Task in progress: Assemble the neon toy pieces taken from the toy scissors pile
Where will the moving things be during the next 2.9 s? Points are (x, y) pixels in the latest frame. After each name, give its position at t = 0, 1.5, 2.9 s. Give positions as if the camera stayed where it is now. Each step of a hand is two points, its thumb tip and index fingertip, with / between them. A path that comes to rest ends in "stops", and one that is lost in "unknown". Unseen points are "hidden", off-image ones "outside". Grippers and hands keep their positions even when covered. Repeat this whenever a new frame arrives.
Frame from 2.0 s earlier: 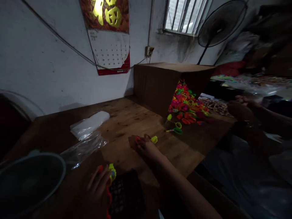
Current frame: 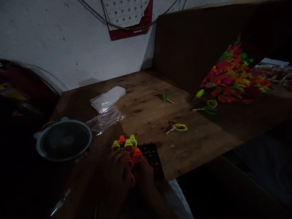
yellow toy watch: (180, 128) (185, 128) (135, 169)
left hand: (125, 162)/(129, 152) (134, 153)/(134, 142) (127, 177)/(130, 168)
right hand: (134, 160)/(133, 160) (164, 128)/(169, 125) (137, 173)/(134, 177)

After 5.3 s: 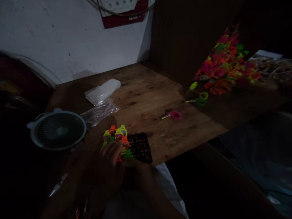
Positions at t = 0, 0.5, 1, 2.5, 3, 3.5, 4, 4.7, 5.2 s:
pink toy watch: (175, 115) (182, 115) (152, 136) hidden (125, 145) stops
orange toy watch: hidden (190, 95) (190, 95) hidden (138, 132) (129, 133) (129, 136) (124, 135) (124, 135)
green toy watch: (201, 102) (201, 102) (201, 102) (201, 102) (201, 102) (201, 102) (201, 102) (189, 98) (137, 130)
left hand: (125, 158)/(125, 144) (128, 160)/(132, 152) (121, 160)/(125, 150) (126, 153)/(133, 146) (124, 148)/(126, 135) (121, 147)/(124, 137) (128, 146)/(127, 131) (126, 146)/(123, 132) (118, 148)/(117, 133)
right hand: (129, 164)/(123, 165) (165, 114)/(173, 110) (138, 142)/(139, 135) (178, 92)/(186, 87) (129, 141)/(129, 137) (126, 140)/(124, 139) (124, 140)/(121, 139) (185, 106)/(190, 103) (129, 137)/(129, 135)

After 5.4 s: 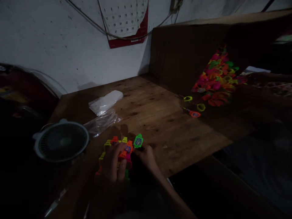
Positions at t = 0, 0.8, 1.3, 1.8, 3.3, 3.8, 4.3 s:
green toy watch: (138, 142) (132, 144) stops
orange toy watch: (195, 114) (198, 111) (182, 113) (152, 142) hidden hidden (131, 158)
yellow toy watch: (188, 99) (188, 99) (188, 99) (188, 99) hidden (154, 134) (152, 139)
right hand: (132, 148)/(132, 146) (173, 114)/(178, 109) (181, 120)/(181, 118) (147, 150)/(145, 146) (188, 101)/(185, 99) (162, 125)/(156, 120) (150, 147)/(147, 139)

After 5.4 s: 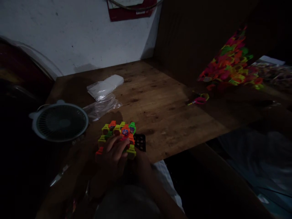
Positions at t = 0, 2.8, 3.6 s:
orange toy watch: hidden (196, 93) (159, 117)

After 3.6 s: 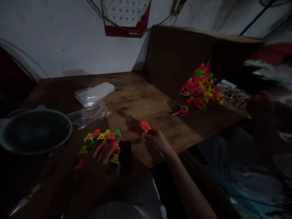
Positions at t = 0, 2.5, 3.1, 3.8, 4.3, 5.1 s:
orange toy watch: (145, 126) (121, 141) stops
pink toy watch: (182, 113) hidden (126, 152) (118, 148) hidden hidden
pink toy watch: hidden hidden hidden (188, 112) (196, 118) (134, 129)
left hand: (116, 160)/(115, 145) (119, 143)/(120, 131) (113, 138)/(117, 129) (121, 144)/(120, 130) (121, 143)/(121, 129) (119, 143)/(125, 134)

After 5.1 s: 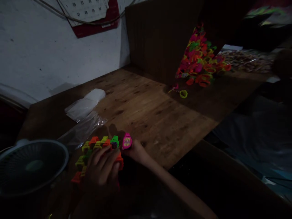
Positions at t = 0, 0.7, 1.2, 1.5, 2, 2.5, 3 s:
yellow toy watch: (183, 94) (183, 94) (183, 94) (183, 94) (183, 94) (151, 115) (137, 141)
pink toy watch: (127, 142) (119, 147) (116, 150) stops
left hand: (116, 162)/(120, 149) (114, 160)/(116, 151) (116, 155)/(117, 140) (119, 152)/(125, 140) unknown
right hand: (121, 152)/(120, 150) (118, 153)/(116, 152) (118, 152)/(114, 149) (120, 153)/(114, 150) (156, 108)/(156, 102) (158, 114)/(154, 114) (129, 146)/(129, 141)

